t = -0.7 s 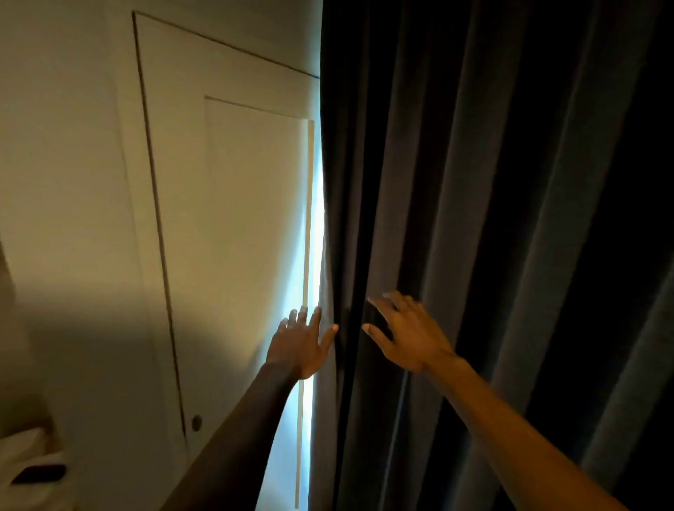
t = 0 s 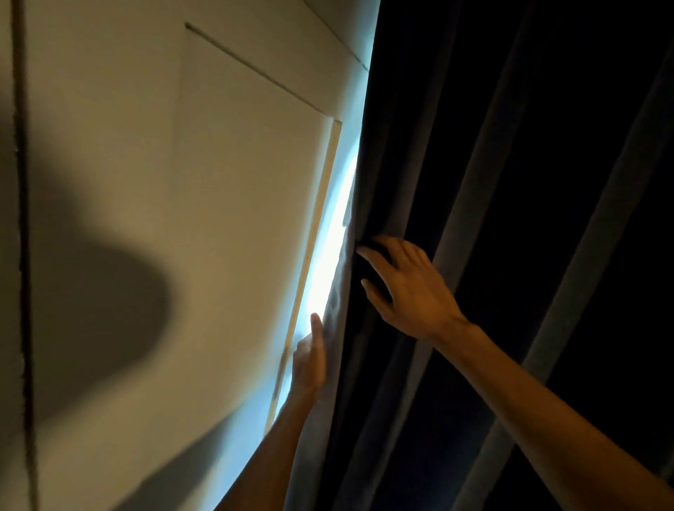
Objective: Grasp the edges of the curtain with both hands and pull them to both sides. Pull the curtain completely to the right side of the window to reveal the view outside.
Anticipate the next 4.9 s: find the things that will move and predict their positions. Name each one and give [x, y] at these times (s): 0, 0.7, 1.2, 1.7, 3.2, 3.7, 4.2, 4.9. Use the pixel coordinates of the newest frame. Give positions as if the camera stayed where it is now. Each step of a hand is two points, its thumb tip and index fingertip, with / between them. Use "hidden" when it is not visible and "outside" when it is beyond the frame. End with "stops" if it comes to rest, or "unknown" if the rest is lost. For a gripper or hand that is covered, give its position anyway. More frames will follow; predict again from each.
dark grey curtain: [505, 263] [505, 263] [527, 240] [501, 232] [627, 290] outside outside hidden
left hand: [314, 312]/[331, 348] [329, 300]/[340, 307] [341, 334]/[345, 349] [324, 353]/[315, 332] [436, 405]/[437, 372] outside/[616, 446] outside outside
right hand: [365, 279]/[362, 247] [337, 267]/[330, 224] [346, 298]/[333, 254] [329, 294]/[306, 248] [478, 333]/[501, 294] outside outside unknown

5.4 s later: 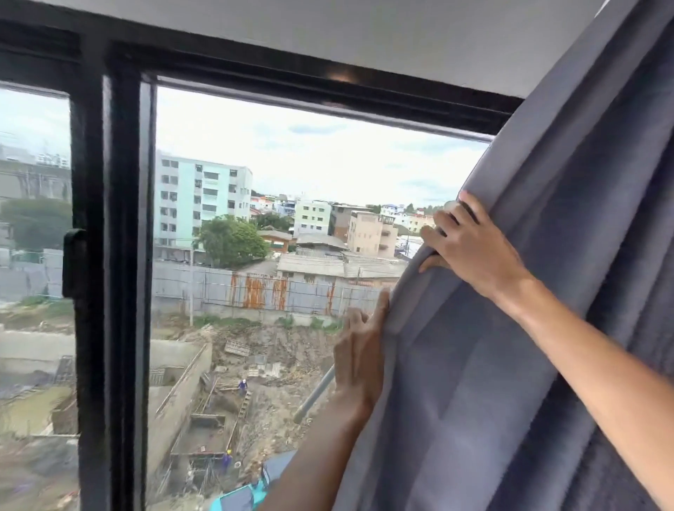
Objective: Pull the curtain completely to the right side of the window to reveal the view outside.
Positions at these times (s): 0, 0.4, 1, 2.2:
dark grey curtain: [548, 274] [616, 296] [568, 267] [529, 304]
left hand: [358, 348]/[378, 290] [413, 335]/[432, 289] [400, 322]/[421, 278] [386, 371]/[403, 343]
right hand: [421, 258]/[441, 232] [473, 272]/[485, 252] [448, 259]/[465, 243] [429, 323]/[436, 300]

